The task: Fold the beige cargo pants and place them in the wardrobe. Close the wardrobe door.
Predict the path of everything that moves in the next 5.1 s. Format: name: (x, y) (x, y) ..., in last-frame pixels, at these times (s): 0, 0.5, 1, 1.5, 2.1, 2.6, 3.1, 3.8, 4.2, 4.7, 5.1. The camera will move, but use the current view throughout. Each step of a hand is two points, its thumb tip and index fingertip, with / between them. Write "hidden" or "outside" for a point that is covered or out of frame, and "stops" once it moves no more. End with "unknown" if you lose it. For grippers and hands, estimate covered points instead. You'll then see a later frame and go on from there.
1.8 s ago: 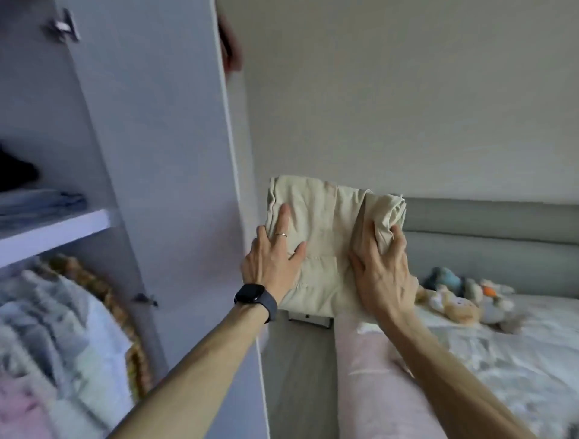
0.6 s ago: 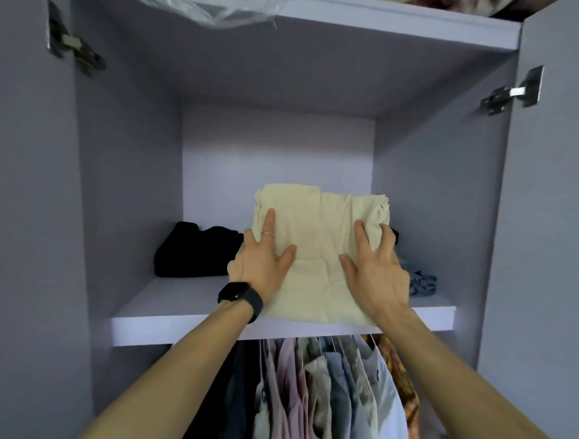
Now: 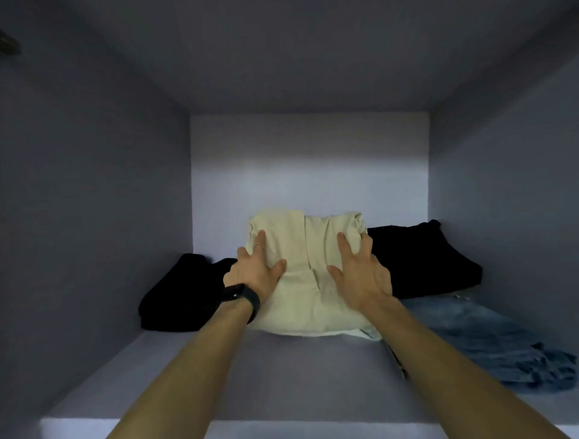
folded beige cargo pants: (308, 274) (301, 277) (305, 284) (304, 285) stops
left hand: (284, 259)/(258, 230) (284, 267)/(266, 257) (296, 259)/(289, 246) (299, 265)/(292, 252) (302, 281)/(295, 269) (279, 362)/(279, 345) outside unknown
right hand: (328, 264)/(342, 232) (321, 270)/(332, 256) (309, 259)/(315, 242) (309, 267)/(320, 252) (314, 283)/(322, 268) (323, 372)/(326, 349) outside unknown

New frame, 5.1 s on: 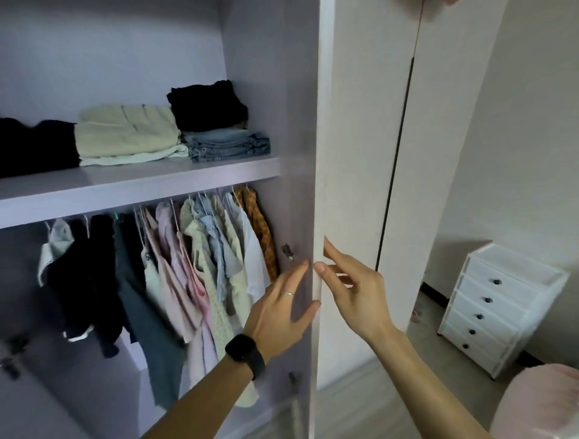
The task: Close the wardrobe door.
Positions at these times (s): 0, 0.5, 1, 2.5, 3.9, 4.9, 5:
plain wardrobe door without handle: (308, 208) (237, 191) (218, 148) (213, 141) stops
wardrobe door with long black handle: (34, 407) (34, 407) (34, 407) (34, 407) outside outside outside
left hand: (319, 300)/(306, 257) (200, 294)/(186, 258) (154, 274)/(161, 222) outside outside (113, 258)/(92, 210) (116, 254)/(96, 207)
right hand: (320, 267)/(322, 238) (230, 266)/(209, 236) (204, 240)/(188, 206) outside outside (133, 240)/(134, 212) (136, 234)/(136, 209)

